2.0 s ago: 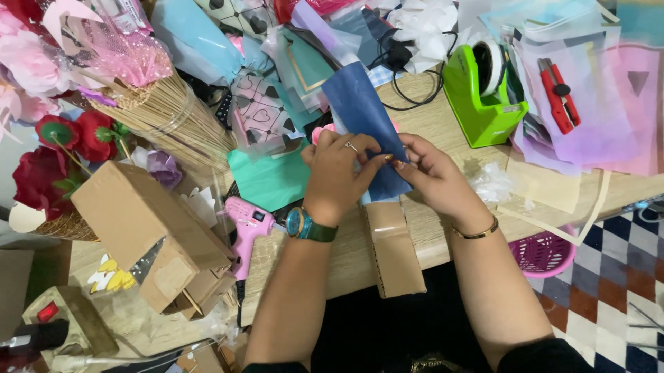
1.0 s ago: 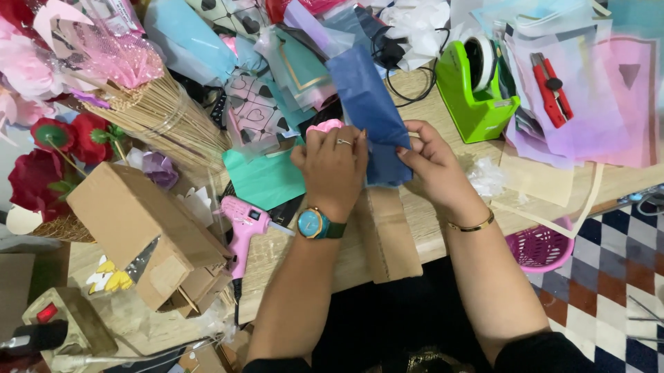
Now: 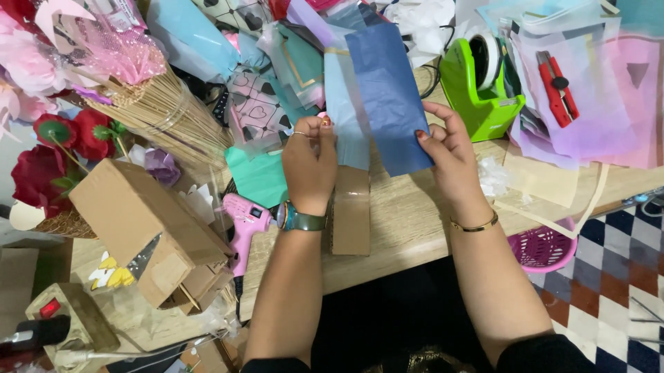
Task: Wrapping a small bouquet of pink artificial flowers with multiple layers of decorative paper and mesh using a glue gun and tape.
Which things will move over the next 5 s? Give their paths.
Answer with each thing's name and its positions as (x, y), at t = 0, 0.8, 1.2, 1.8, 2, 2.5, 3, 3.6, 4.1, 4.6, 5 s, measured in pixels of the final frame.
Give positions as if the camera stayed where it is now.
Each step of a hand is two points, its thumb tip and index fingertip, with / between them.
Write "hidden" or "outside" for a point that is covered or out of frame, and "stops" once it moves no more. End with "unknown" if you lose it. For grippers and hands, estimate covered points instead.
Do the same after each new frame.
dark blue paper sheet: (389, 99) (380, 104) (414, 92) (489, 65) (593, 29) (551, 68) (571, 76) stops
red utility knife: (557, 89) (557, 89) (557, 89) (557, 89) (572, 86) (610, 78) (566, 82) (556, 83) stops
cardboard bouquet base with light blue paper and pink rose: (352, 190) (364, 213) (364, 213) (364, 213) (364, 213) (364, 213) (364, 213) (366, 184) (359, 190) (379, 176) (383, 170)
left hand: (325, 121)/(329, 127) (375, 144)/(355, 146) (374, 144)/(383, 122) (465, 115)/(469, 80) (552, 70)/(569, 31) (524, 101)/(523, 86) (543, 102)/(529, 60) (357, 127)/(346, 123) (356, 151)/(351, 148) (341, 138)/(338, 138) (338, 131)/(342, 130)
right hand: (424, 135)/(428, 107) (419, 142)/(417, 108) (435, 151)/(398, 128) (521, 112)/(534, 90) (642, 71)/(647, 61) (621, 97)/(606, 98) (568, 111)/(593, 94) (390, 123)/(375, 113) (372, 152)/(368, 129) (371, 138)/(370, 111) (369, 144)/(361, 114)

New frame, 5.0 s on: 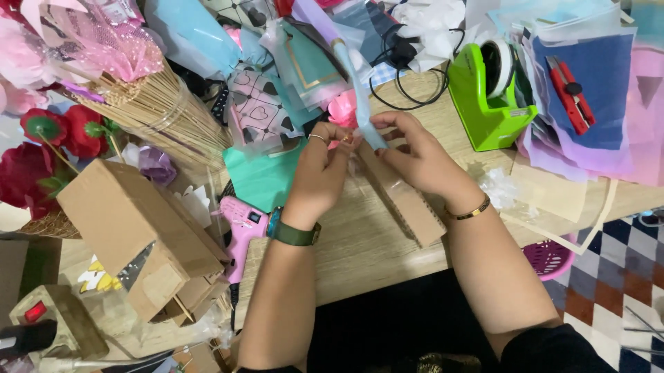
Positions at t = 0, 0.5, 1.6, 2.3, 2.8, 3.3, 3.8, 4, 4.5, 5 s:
cardboard bouquet base with light blue paper and pink rose: (391, 181) (408, 188) (408, 188) (408, 188) (408, 188) (398, 177) (400, 176) (392, 160) (391, 139) (395, 141)
pink satin rose on a stick: (336, 134) (336, 134) (336, 134) (336, 134) (338, 140) (339, 145) (323, 113) (301, 93) (275, 72) (370, 64)
strip of clear tape: (353, 141) (374, 130) (512, 147) (497, 186) hidden hidden hidden hidden hidden hidden
left hand: (346, 138)/(350, 137) (355, 134)/(352, 134) (480, 169)/(479, 151) (487, 187)/(482, 198) (412, 150)/(395, 134) (354, 165)/(344, 180) (344, 147)/(345, 152) (330, 124)/(330, 124) (324, 98)/(333, 105) (376, 89)/(366, 93)
right hand: (377, 153)/(370, 121) (404, 127)/(392, 106) (546, 155)/(540, 131) (515, 198)/(498, 187) (531, 220)/(547, 162) (362, 160)/(389, 112) (393, 144)/(389, 118) (391, 143)/(385, 106) (403, 154)/(404, 100) (395, 149)/(410, 92)

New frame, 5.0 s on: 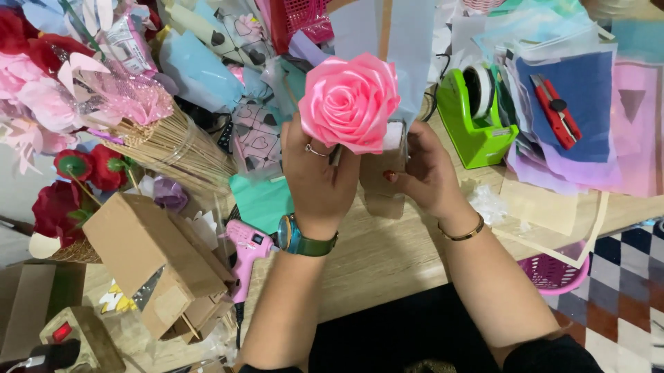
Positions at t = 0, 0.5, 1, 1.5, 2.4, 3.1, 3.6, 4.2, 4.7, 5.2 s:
cardboard bouquet base with light blue paper and pink rose: (384, 166) (385, 162) (391, 162) (396, 165) (399, 174) (397, 177) (398, 176) (399, 176) (398, 173) (389, 166)
pink satin rose on a stick: (350, 103) (354, 73) (377, 62) (403, 60) (390, 90) (395, 90) (415, 92) (429, 88) (411, 95) (411, 91)
left hand: (352, 128)/(343, 131) (364, 114)/(349, 132) (381, 108)/(364, 120) (392, 108)/(390, 104) (391, 125)/(389, 125) (386, 133)/(383, 143) (396, 139)/(376, 160) (398, 121)/(401, 119) (384, 136)/(381, 135) (370, 112)/(374, 108)
right hand: (383, 173)/(393, 122) (383, 173)/(391, 124) (387, 168)/(395, 119) (389, 164)/(396, 115) (394, 165)/(394, 115) (391, 164)/(392, 119) (397, 164)/(395, 115) (395, 160)/(397, 116) stops

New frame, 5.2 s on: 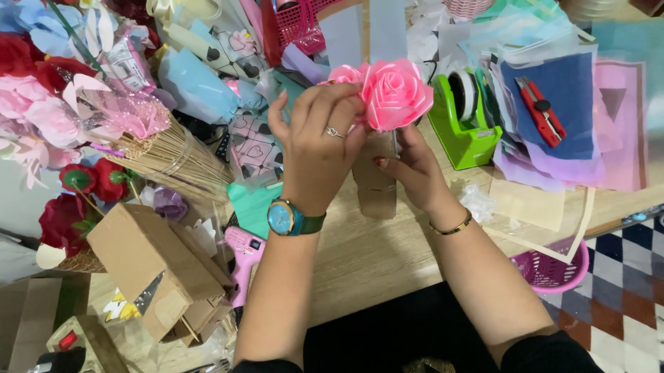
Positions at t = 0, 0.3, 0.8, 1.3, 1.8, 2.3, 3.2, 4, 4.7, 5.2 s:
cardboard bouquet base with light blue paper and pink rose: (376, 166) (375, 166) (379, 168) (379, 168) (370, 161) (377, 184) (369, 190) (371, 182) (378, 195) (376, 196)
pink satin rose on a stick: (396, 94) (404, 95) (398, 90) (404, 87) (383, 75) (377, 88) (369, 108) (382, 95) (375, 114) (374, 117)
left hand: (355, 115)/(359, 111) (355, 110)/(365, 101) (363, 124)/(357, 96) (364, 127)/(364, 98) (380, 172)/(343, 126) (347, 154)/(348, 137) (348, 145)/(359, 142) (375, 159)/(353, 137) (382, 175)/(350, 150) (381, 175)/(349, 149)
right hand: (380, 159)/(382, 113) (381, 160)/(382, 120) (382, 161)/(386, 128) (382, 160)/(387, 117) (386, 153)/(400, 110) (377, 154)/(396, 111) (372, 157)/(378, 132) (380, 155)/(384, 127) (378, 150)/(370, 136) (380, 147)/(370, 139)

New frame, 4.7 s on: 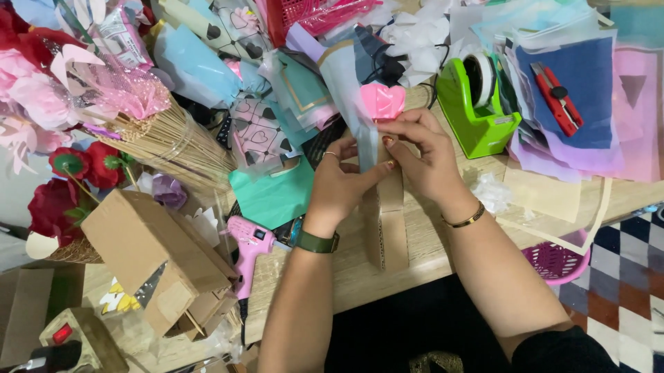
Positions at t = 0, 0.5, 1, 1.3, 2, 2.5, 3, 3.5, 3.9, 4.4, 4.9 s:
cardboard bouquet base with light blue paper and pink rose: (386, 186) (384, 187) (374, 186) (368, 184) (364, 184) (363, 186) (376, 186) (382, 201) (393, 209) stops
pink satin rose on a stick: (385, 100) (384, 104) (388, 101) (407, 92) (405, 91) (405, 95) (390, 99) (365, 121) (359, 127) (357, 130) (352, 137)
left hand: (392, 165)/(356, 139) (391, 165)/(356, 138) (376, 160)/(354, 136) (364, 145)/(367, 128) (342, 138)/(368, 147) (343, 129)/(369, 144) (366, 154)/(345, 123) (341, 155)/(345, 150) (349, 163)/(345, 161) (362, 176)/(346, 164) (355, 179)/(342, 170)
right hand: (387, 139)/(380, 123) (390, 136)/(380, 127) (397, 138)/(396, 121) (392, 147)/(394, 126) (385, 150)/(390, 127) (386, 143)/(389, 132) (378, 160)/(378, 129) (370, 174)/(363, 146) (372, 172)/(365, 154) (371, 172)/(362, 156) (369, 178)/(358, 163)

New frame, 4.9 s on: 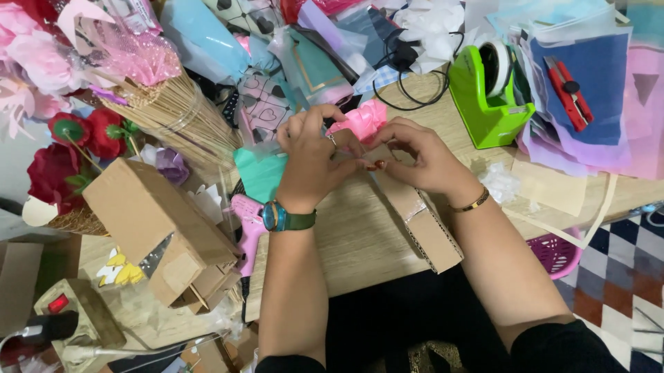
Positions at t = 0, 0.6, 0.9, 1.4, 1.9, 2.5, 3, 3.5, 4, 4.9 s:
red utility knife: (569, 93) (569, 93) (569, 93) (569, 93) (569, 93) (569, 93) (565, 88) (565, 90) (617, 109) (425, 194)
cardboard bouquet base with light blue paper and pink rose: (405, 199) (403, 200) (406, 199) (411, 193) (406, 188) (430, 195) (495, 161) (487, 167) (415, 196) (416, 220)
pink satin rose on a stick: (366, 119) (365, 121) (367, 122) (367, 117) (365, 116) (436, 101) (560, 82) (541, 81) (390, 127) (388, 141)
left hand: (367, 162)/(354, 153) (365, 159)/(355, 154) (365, 159)/(355, 154) (372, 150)/(358, 154) (359, 142)/(351, 147) (406, 142)/(397, 136) (512, 104)/(505, 98) (497, 107)/(483, 99) (381, 150)/(385, 149) (382, 169)/(379, 164)
right hand: (380, 163)/(371, 146) (377, 163)/(369, 146) (377, 164)/(368, 147) (384, 155)/(372, 142) (377, 153)/(370, 137) (432, 157)/(414, 137) (556, 117)/(580, 107) (566, 110)/(573, 103) (581, 151)/(586, 100) (432, 212)/(419, 181)

